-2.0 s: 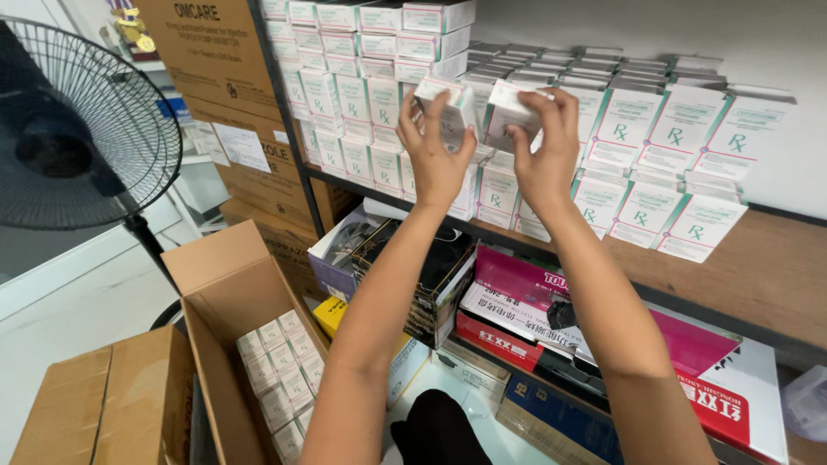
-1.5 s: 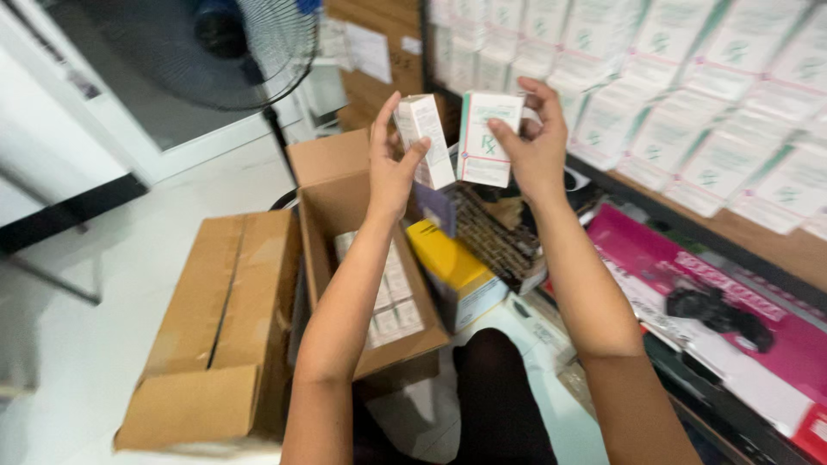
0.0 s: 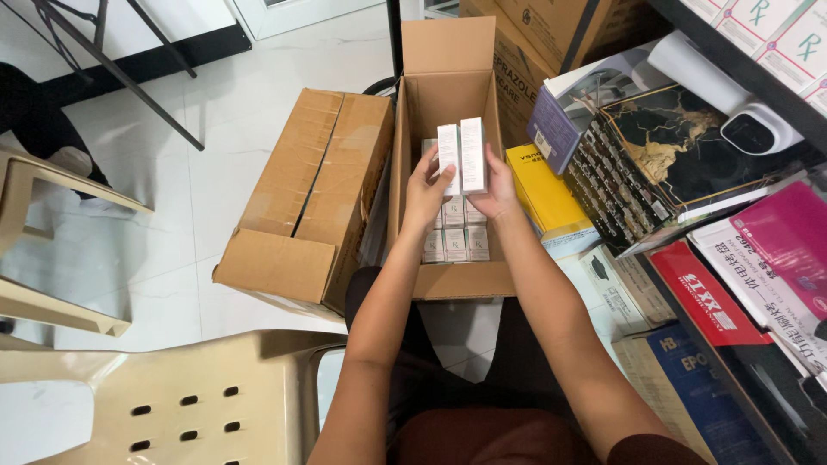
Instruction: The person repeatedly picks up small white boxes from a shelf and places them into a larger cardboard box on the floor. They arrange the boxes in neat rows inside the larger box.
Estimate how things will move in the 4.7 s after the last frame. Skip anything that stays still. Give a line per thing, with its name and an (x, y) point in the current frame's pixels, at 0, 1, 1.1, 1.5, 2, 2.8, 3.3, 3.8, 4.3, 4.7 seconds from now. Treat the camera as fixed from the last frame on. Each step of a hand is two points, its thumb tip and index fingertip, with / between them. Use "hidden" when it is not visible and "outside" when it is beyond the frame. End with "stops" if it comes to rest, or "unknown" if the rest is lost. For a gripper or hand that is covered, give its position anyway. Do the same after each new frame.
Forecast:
small white Rx medicine box: (448, 158) (445, 131) (437, 124) (428, 193) (430, 217) (428, 265) (426, 257) hidden hidden hidden
pair of white Rx medicine boxes: (472, 154) (473, 130) (476, 124) (469, 164) (464, 214) (458, 251) (461, 253) (455, 218) hidden hidden
left hand: (452, 168)/(439, 146) (454, 145)/(437, 118) (443, 138)/(430, 116) (437, 195)/(422, 191) (424, 212)/(415, 211) (427, 237)/(408, 228) (428, 260)/(412, 248) (432, 217)/(412, 204) (609, 29)/outside outside
right hand: (490, 145)/(465, 140) (492, 118)/(467, 115) (493, 113)/(474, 109) (477, 155)/(471, 158) (468, 204)/(478, 200) (468, 248)/(482, 240) (461, 262)/(461, 257) (440, 227)/(446, 207) (652, 7)/outside outside

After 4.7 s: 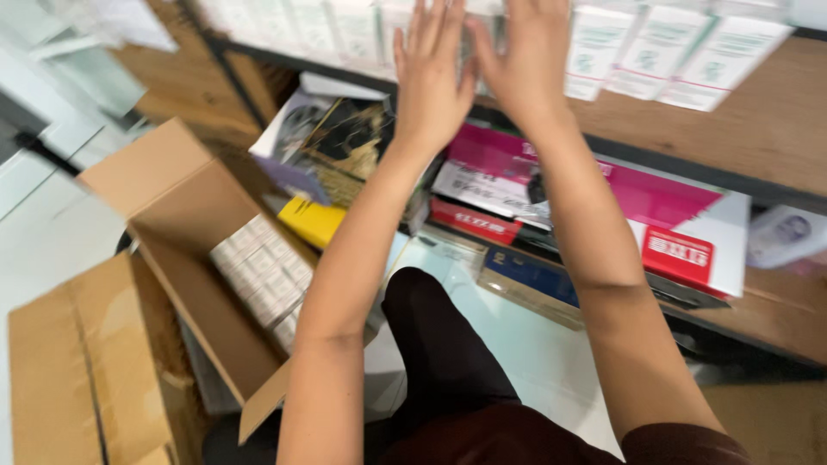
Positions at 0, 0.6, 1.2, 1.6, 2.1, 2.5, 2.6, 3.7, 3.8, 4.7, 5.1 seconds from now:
small white Rx medicine box: hidden (642, 48) (684, 11) (361, 116) (181, 292) (186, 302) (195, 295) (215, 277) (214, 275) (215, 273) (222, 283)
pair of white Rx medicine boxes: hidden (697, 53) (756, 31) (417, 85) (200, 267) (195, 281) (203, 278) (235, 256) (238, 253) (236, 250) (255, 251)
left hand: (469, 66)/outside (634, 52)/outside (665, 39)/outside (359, 114)/(312, 71) (143, 290)/(145, 272) (147, 309)/(165, 284) (155, 303)/(175, 276) (189, 276)/(189, 260) (188, 276)/(185, 260) (190, 272)/(187, 259) (212, 271)/(219, 269)
right hand: (478, 26)/outside (707, 56)/(740, 14) (748, 48)/(814, 12) (404, 84)/(429, 41) (168, 257)/(158, 235) (190, 284)/(171, 260) (201, 284)/(178, 258) (244, 246)/(222, 254) (246, 245)/(225, 255) (243, 243)/(222, 251) (265, 235)/(254, 242)

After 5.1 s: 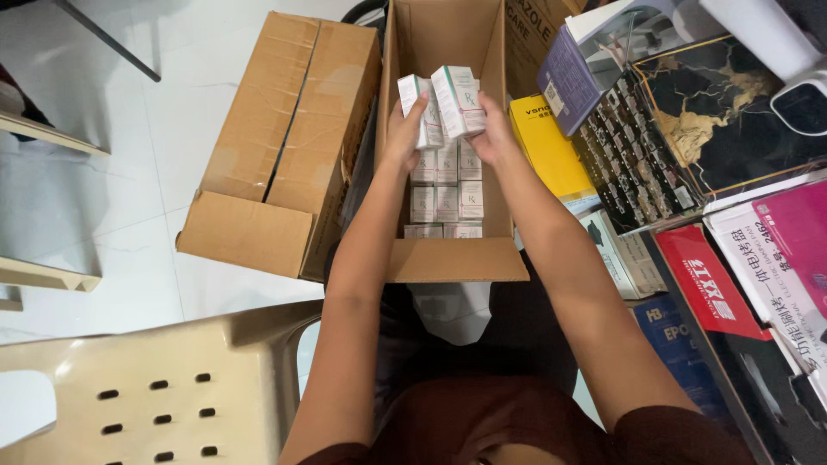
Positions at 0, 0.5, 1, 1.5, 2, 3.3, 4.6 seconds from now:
small white Rx medicine box: (419, 111) (419, 164) (419, 190) (420, 201) (422, 202) (422, 202) hidden
pair of white Rx medicine boxes: (459, 102) (461, 174) (459, 196) (459, 200) (460, 201) (460, 201) hidden
left hand: (422, 94)/(421, 92) (432, 154)/(421, 156) (420, 174)/(397, 164) (415, 192)/(411, 194) (418, 177)/(401, 179) (419, 228)/(405, 225) outside
right hand: (481, 96)/(465, 93) (463, 168)/(472, 165) (450, 193)/(461, 187) (444, 216)/(435, 206) (446, 197)/(446, 172) (477, 249)/(477, 254) outside

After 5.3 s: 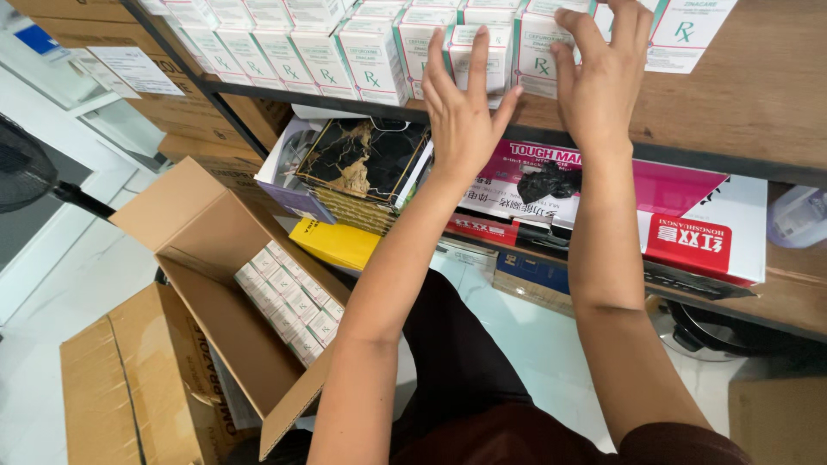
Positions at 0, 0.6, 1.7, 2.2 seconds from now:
small white Rx medicine box: (481, 62) (487, 56) (204, 352) (207, 346)
small white Rx medicine box: (549, 52) (549, 57) (209, 336) (208, 331)
left hand: (519, 85)/(481, 31) (517, 84)/(498, 41) (213, 350)/(155, 341) (204, 352)/(176, 343)
right hand: (563, 54)/(567, 25) (567, 55)/(556, 30) (187, 326)/(168, 308) (216, 331)/(194, 315)

